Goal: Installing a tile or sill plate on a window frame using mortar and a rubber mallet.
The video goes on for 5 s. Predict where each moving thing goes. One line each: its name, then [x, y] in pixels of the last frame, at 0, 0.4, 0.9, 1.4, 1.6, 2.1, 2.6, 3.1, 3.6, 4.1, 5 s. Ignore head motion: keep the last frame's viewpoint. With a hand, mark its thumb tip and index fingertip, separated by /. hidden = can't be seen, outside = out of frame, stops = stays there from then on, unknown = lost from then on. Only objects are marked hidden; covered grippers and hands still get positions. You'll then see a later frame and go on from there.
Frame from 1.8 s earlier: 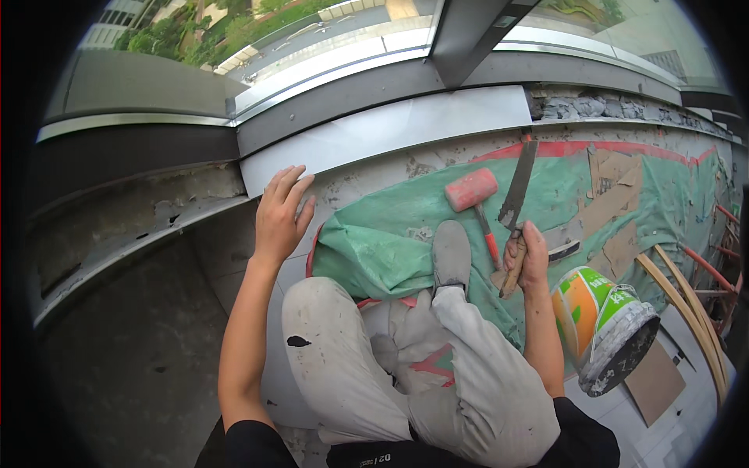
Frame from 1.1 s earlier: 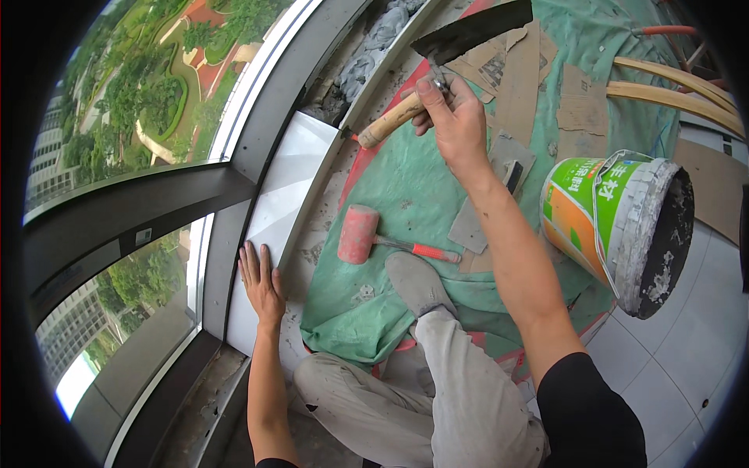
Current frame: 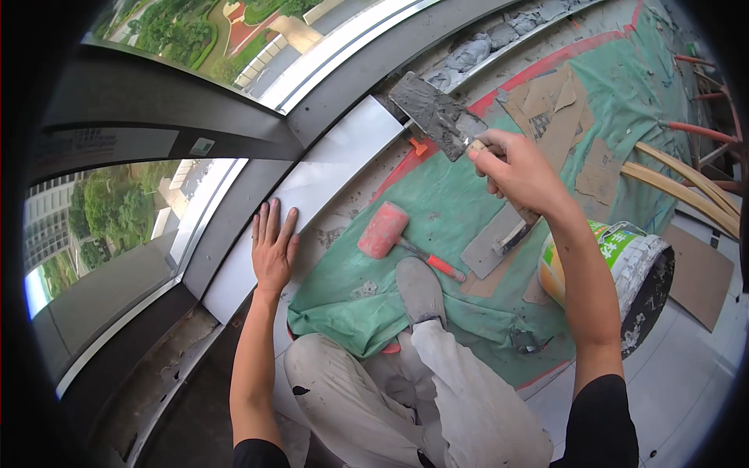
wooden-handled mortar trowel: [456, 136] [440, 127] [440, 127] [456, 119] [476, 110] [477, 116] [464, 110] [491, 170] [471, 221] [441, 232] [281, 306]
right hand: [469, 150]/[477, 160] [444, 138]/[458, 148] [443, 142]/[466, 145] [461, 140]/[478, 134] [480, 123]/[493, 130] [478, 129]/[490, 142] [475, 106]/[486, 127] [503, 189]/[497, 195] [481, 250]/[482, 256] [456, 258]/[457, 260] [293, 313]/[302, 296]

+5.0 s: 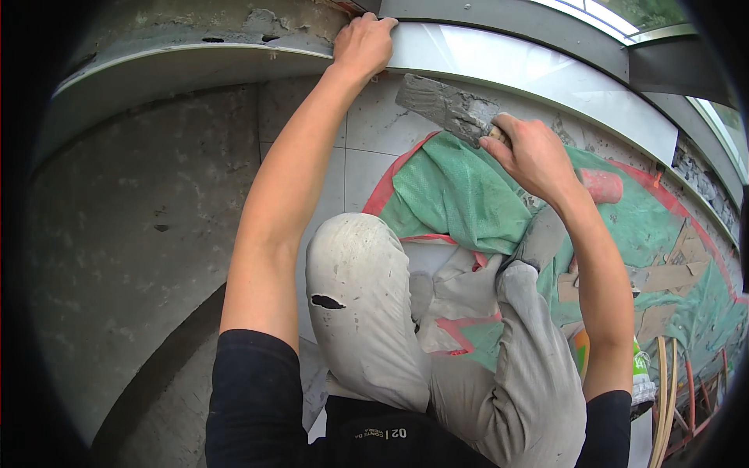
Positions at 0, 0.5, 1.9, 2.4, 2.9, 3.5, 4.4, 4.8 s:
wooden-handled mortar trowel: [474, 122] [468, 110] [462, 112] [479, 155] [596, 284] [534, 430] [504, 439] outside
left hand: [378, 36]/[394, 24] [390, 28]/[392, 26] [403, 50]/[401, 28] [402, 48]/[404, 25] [449, 102]/[457, 75] [472, 153]/[473, 138] [505, 242]/[511, 209] [513, 233]/[519, 200]
right hand: [483, 142]/[505, 141] [479, 124]/[500, 126] [472, 121]/[495, 125] [491, 177]/[506, 171] [588, 321]/[592, 324] [519, 427]/[512, 419] [504, 456]/[488, 451] outside

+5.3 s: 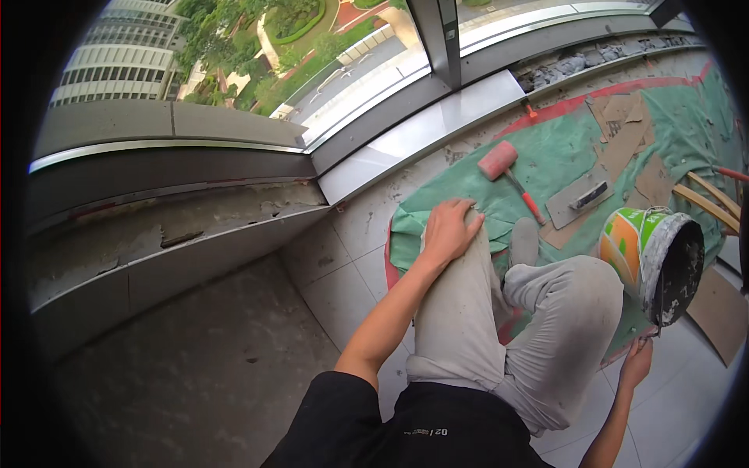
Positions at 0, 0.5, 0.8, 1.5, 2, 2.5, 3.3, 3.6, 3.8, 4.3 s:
wooden-handled mortar trowel: [651, 330] [663, 309] [660, 309] [654, 309] [649, 309] [635, 354] [659, 315] stops
red rubber mallet: [508, 174] [508, 174] [508, 174] [508, 174] [508, 174] [508, 174] [508, 174] [508, 174] [507, 175] [463, 113]
left hand: [484, 218]/[474, 203] [501, 214]/[494, 205] [505, 200]/[500, 198] [509, 191]/[504, 192] [492, 201]/[482, 191] [474, 200]/[467, 190] [423, 172]/[416, 158] [415, 153]/[408, 132] stops
right hand: [640, 343]/[648, 341] [639, 327]/[647, 322] [639, 323]/[644, 322] [637, 317]/[644, 311] [635, 329]/[644, 327] [611, 370]/[619, 371] [581, 259]/[583, 252] [516, 200]/[522, 189] [513, 197]/[518, 186] [469, 140]/[466, 113]

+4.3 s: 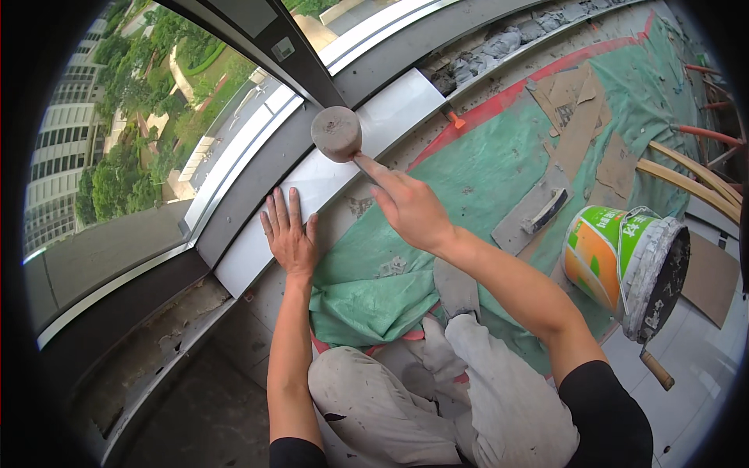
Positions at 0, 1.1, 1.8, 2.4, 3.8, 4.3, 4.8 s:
red rubber mallet: [357, 157] [351, 176] [304, 211] [338, 219] [440, 202] [470, 229] [470, 231]
left hand: [315, 212]/[291, 188] [319, 214]/[289, 190] [308, 224]/[274, 206] [299, 230]/[265, 215] [288, 235]/[256, 221] [322, 239]/[290, 218] [317, 264]/[300, 236]
right hand: [375, 193]/[363, 154] [376, 196]/[360, 166] [342, 217]/[318, 194] [367, 241]/[351, 208] [436, 238]/[435, 204] [475, 256]/[479, 236] [481, 253]/[482, 244]

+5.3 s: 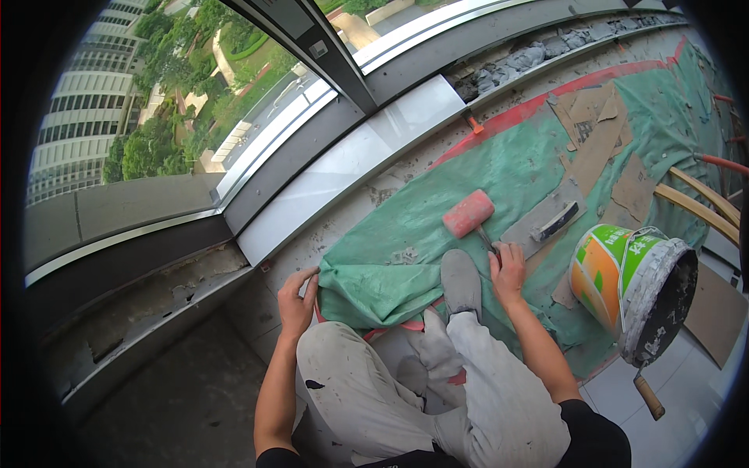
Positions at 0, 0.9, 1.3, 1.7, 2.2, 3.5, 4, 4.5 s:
red rubber mallet: [480, 229] [484, 225] [509, 233] [509, 233] [509, 233] hidden hidden hidden
left hand: [317, 279]/[314, 266] [328, 299]/[327, 290] [407, 368]/[404, 357] [404, 442]/[398, 431] outside/[396, 457] unknown
right hand: [491, 255]/[497, 244] [482, 251]/[489, 237] [488, 260]/[495, 249] [581, 376]/[579, 381] [620, 381]/[625, 377] unknown

